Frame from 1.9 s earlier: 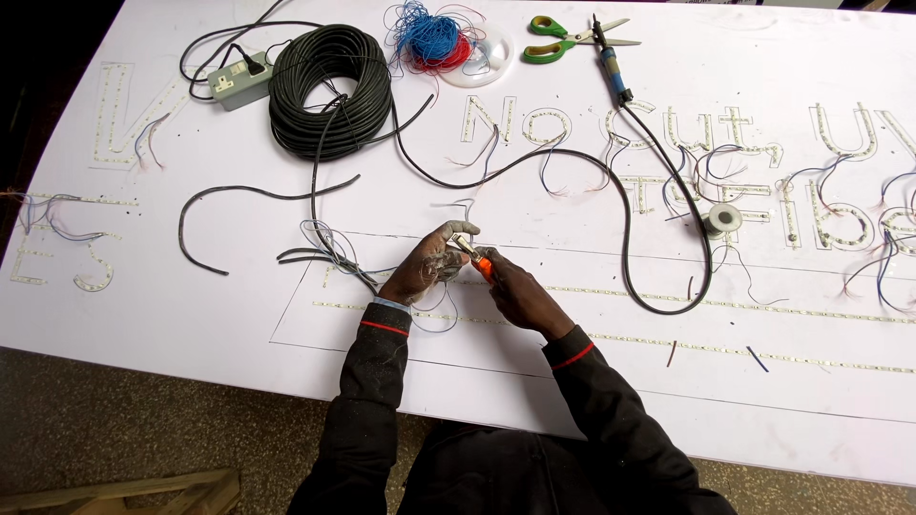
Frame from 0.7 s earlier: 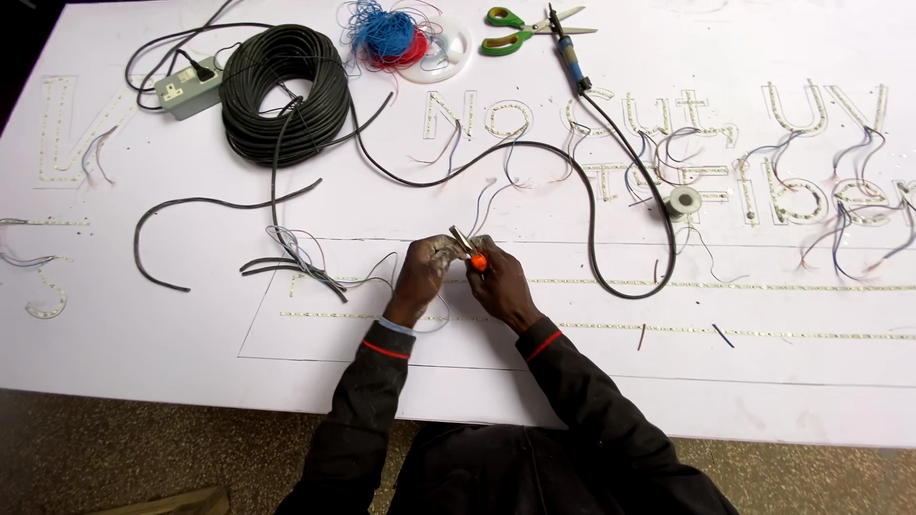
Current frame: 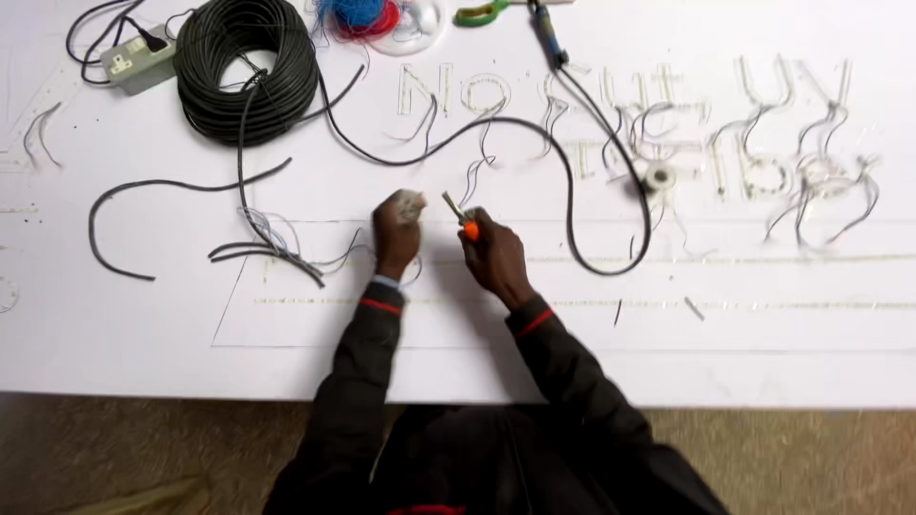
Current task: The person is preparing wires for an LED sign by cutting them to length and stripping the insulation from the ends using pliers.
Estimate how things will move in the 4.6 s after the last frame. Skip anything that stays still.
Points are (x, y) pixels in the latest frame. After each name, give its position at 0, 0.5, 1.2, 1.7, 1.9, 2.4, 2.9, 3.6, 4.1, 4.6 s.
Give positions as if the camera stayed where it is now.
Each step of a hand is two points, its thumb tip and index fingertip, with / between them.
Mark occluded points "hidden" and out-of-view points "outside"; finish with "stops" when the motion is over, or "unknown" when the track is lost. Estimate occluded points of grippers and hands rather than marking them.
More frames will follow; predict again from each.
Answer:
orange-handled pliers: (467, 225) (470, 233) (482, 225) (531, 194) (524, 195) (502, 214) (455, 240) (439, 246) (452, 241) (455, 235)
long bunch of thin coloured wires: (379, 255) (370, 266) (381, 275) (374, 256) (375, 259) (370, 244) (383, 250) stops
short thin wire pieces: (471, 183) (473, 189) (443, 215) stops
left hand: (421, 219)/(429, 216) (423, 222)/(430, 226) (456, 250)/(457, 259) (416, 243)/(417, 250) (408, 251)/(414, 254) (387, 220)/(397, 221) (421, 214)/(432, 205) (427, 239)/(417, 194) (441, 232)/(436, 239) (430, 213)/(435, 223)
right hand: (463, 245)/(474, 223) (478, 245)/(468, 219) (456, 256)/(460, 228) (503, 214)/(510, 191) (500, 218)/(507, 195) (494, 242)/(495, 205) (460, 273)/(458, 228) (450, 275)/(444, 248) (436, 261)/(451, 249) (441, 245)/(451, 225)

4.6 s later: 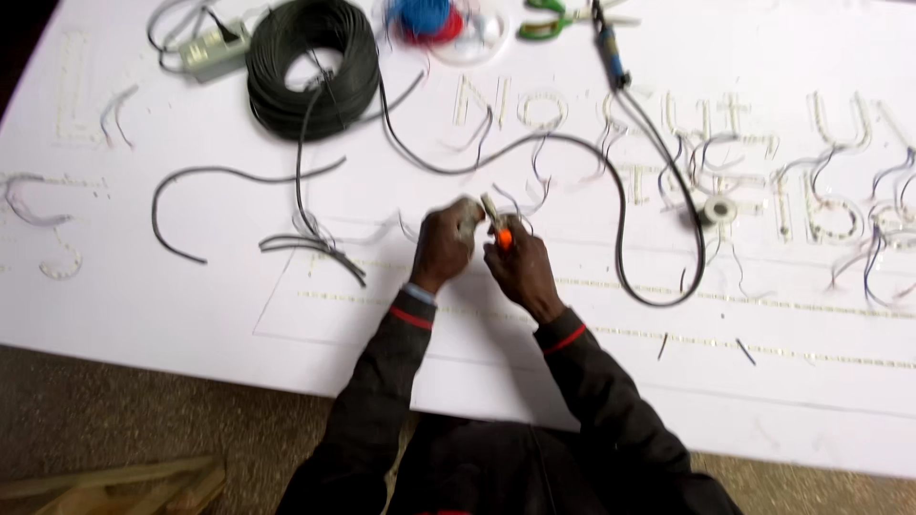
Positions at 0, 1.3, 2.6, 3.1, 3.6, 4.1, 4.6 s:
orange-handled pliers: (501, 232) (507, 239) (530, 236) (606, 205) (617, 193) (515, 239) (497, 227)
long bunch of thin coloured wires: (425, 240) (427, 233) (430, 245) (444, 231) (449, 247) (440, 221) (444, 230)
left hand: (480, 207)/(484, 218) (485, 220)/(497, 225) (495, 248)/(484, 262) (464, 233)/(464, 241) (467, 243)/(473, 248) (456, 196)/(468, 188) (484, 220)/(483, 190)
right hand: (486, 240)/(497, 221) (525, 262)/(509, 222) (495, 249)/(503, 230) (568, 201)/(584, 190) (584, 189)/(598, 179) (509, 258)/(520, 227) (506, 251)/(502, 226)

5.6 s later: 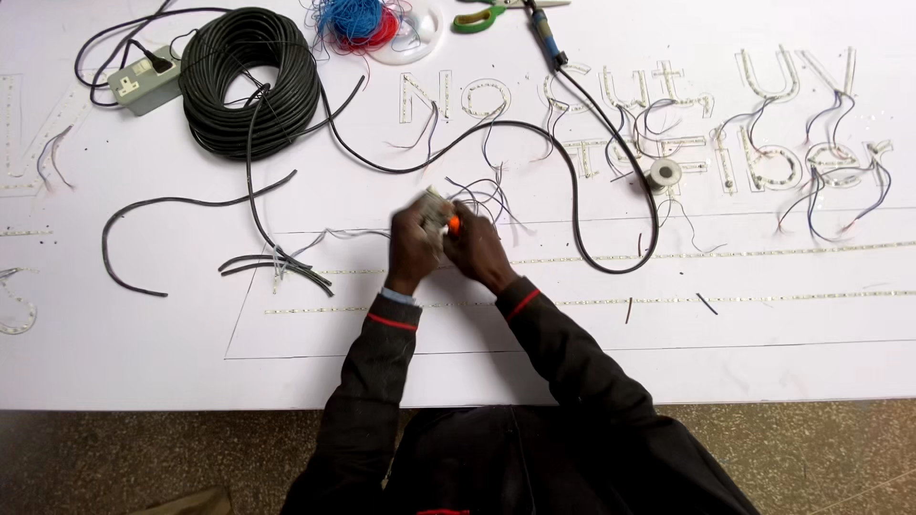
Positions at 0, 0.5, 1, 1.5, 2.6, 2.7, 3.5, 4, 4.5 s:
orange-handled pliers: (449, 219) (475, 225) (497, 226) (494, 214) (502, 202) (485, 213) (430, 229) (439, 231) (455, 237)
long bunch of thin coloured wires: (404, 232) (399, 228) (404, 220) (401, 244) (374, 214) (375, 215) (398, 238) (396, 237) (409, 250)
black cable end leading from coil: (250, 195) (250, 195) (250, 195) (250, 195) (279, 189) (280, 191) (281, 194) (276, 194) (285, 186)
left hand: (445, 206)/(445, 222) (452, 206)/(452, 212) (456, 200)/(454, 218) (474, 226)/(462, 252) (383, 200)/(396, 194) (385, 201)/(395, 194) (410, 226)/(415, 233) (416, 222)/(421, 234) (454, 228)/(462, 235)
right hand: (443, 245)/(449, 210) (478, 248)/(475, 213) (486, 247)/(487, 229) (462, 235)/(471, 214) (481, 213)/(489, 193) (468, 225)/(473, 202) (434, 253)/(433, 228) (426, 246)/(436, 240) (439, 242)/(453, 229)

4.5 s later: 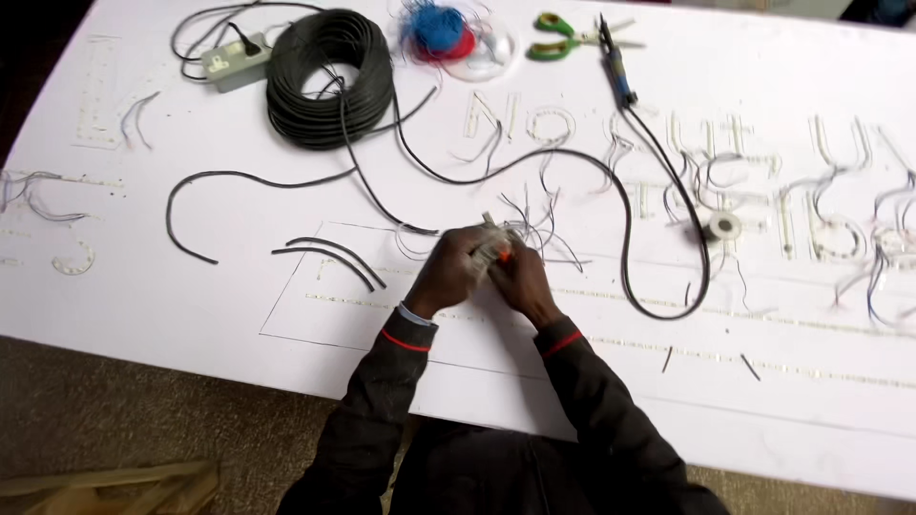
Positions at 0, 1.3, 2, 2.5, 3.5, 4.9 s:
orange-handled pliers: (499, 246) (560, 225) (615, 190) (489, 237) (496, 237) (546, 239)
long bunch of thin coloured wires: (461, 250) (471, 252) (441, 223) (455, 221) (460, 225) (454, 216)
black cable end leading from coil: (358, 175) (358, 175) (369, 156) (373, 154) (367, 150) (379, 150)
left hand: (509, 236)/(515, 245) (506, 245)/(505, 262) (451, 215)/(464, 217) (469, 213)/(478, 195) (487, 215)/(472, 231) (463, 203)/(474, 205)
right hand: (484, 249)/(499, 238) (529, 237)/(539, 218) (602, 177)/(605, 171) (482, 257)/(491, 227) (478, 250)/(492, 224) (553, 260)/(550, 215)

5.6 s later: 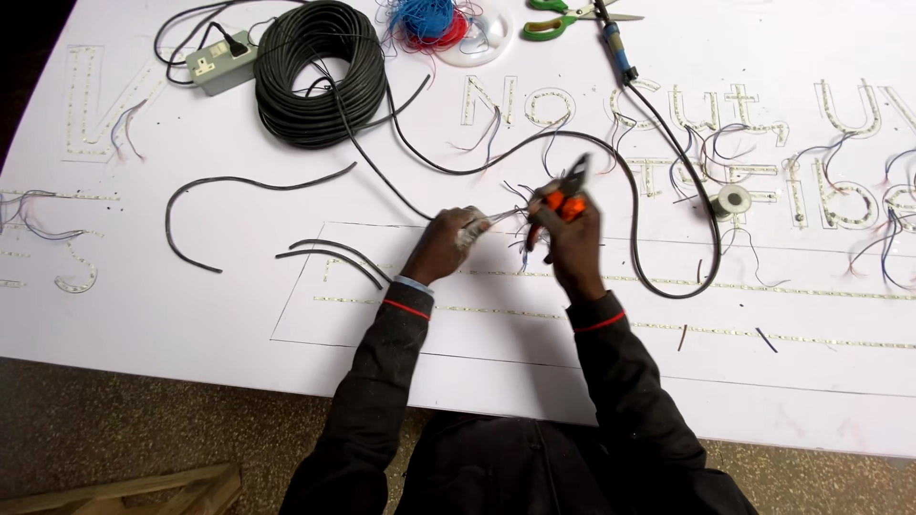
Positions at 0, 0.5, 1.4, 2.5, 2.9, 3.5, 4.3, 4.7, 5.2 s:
orange-handled pliers: (563, 200) (585, 166) (565, 162) (597, 195) (471, 233) (459, 225) (474, 192) (490, 227) (490, 295)
long bunch of thin coloured wires: (475, 225) (476, 216) (465, 212) (456, 201) (450, 194) (448, 201) (454, 205) (448, 199) (462, 219)
black cable end leading from coil: (372, 166) (364, 166) (369, 174) (361, 172) (360, 174) (365, 165) (379, 169) (356, 186) (356, 186)
left hand: (493, 224)/(491, 230) (466, 229)/(475, 218) (462, 221)/(458, 216) (430, 209)/(433, 215) (422, 213)/(422, 213) (443, 217)/(443, 216) (462, 197)/(461, 202) (442, 218)/(463, 214) (466, 212)/(480, 222)
right hand: (525, 204)/(541, 190) (548, 168)/(567, 158) (534, 159)/(549, 150) (569, 203)/(578, 185) (481, 265)/(473, 230) (467, 250)/(461, 215) (463, 219)/(472, 193) (482, 247)/(487, 226) (491, 309)/(492, 288)

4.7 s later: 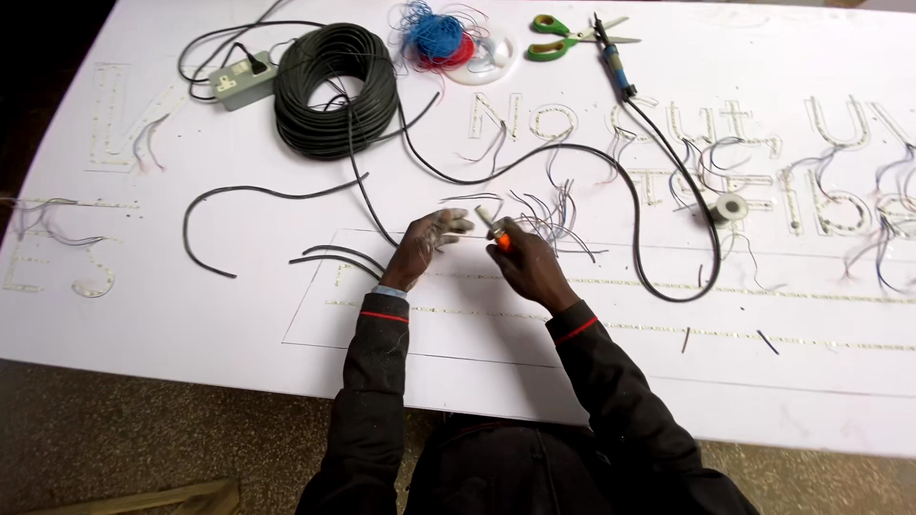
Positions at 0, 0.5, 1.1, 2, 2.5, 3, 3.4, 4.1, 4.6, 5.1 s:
orange-handled pliers: (498, 235) (498, 301) (533, 307) (614, 262) (603, 267) (604, 257) (584, 267) (599, 293) (604, 273) (565, 252)
long bunch of thin coloured wires: (458, 207) (471, 226) (479, 226) (566, 281) (499, 262) (536, 264) (556, 261) (578, 282) (569, 264) (539, 219)
left hand: (453, 225)/(472, 222) (475, 220)/(489, 230) (480, 217)/(500, 216) (571, 283)/(573, 299) (499, 247)/(505, 234) (547, 251)/(552, 250) (575, 260)/(578, 259) (603, 294)/(596, 293) (597, 250)/(589, 264) (527, 206)/(536, 220)
right hand: (490, 253)/(495, 234) (498, 315)/(499, 295) (543, 321)/(531, 298) (583, 273)/(592, 261) (568, 272)/(582, 263) (582, 265)/(594, 247) (578, 265)/(575, 242) (579, 280)/(582, 271) (585, 260)/(593, 259) (551, 256)/(552, 253)

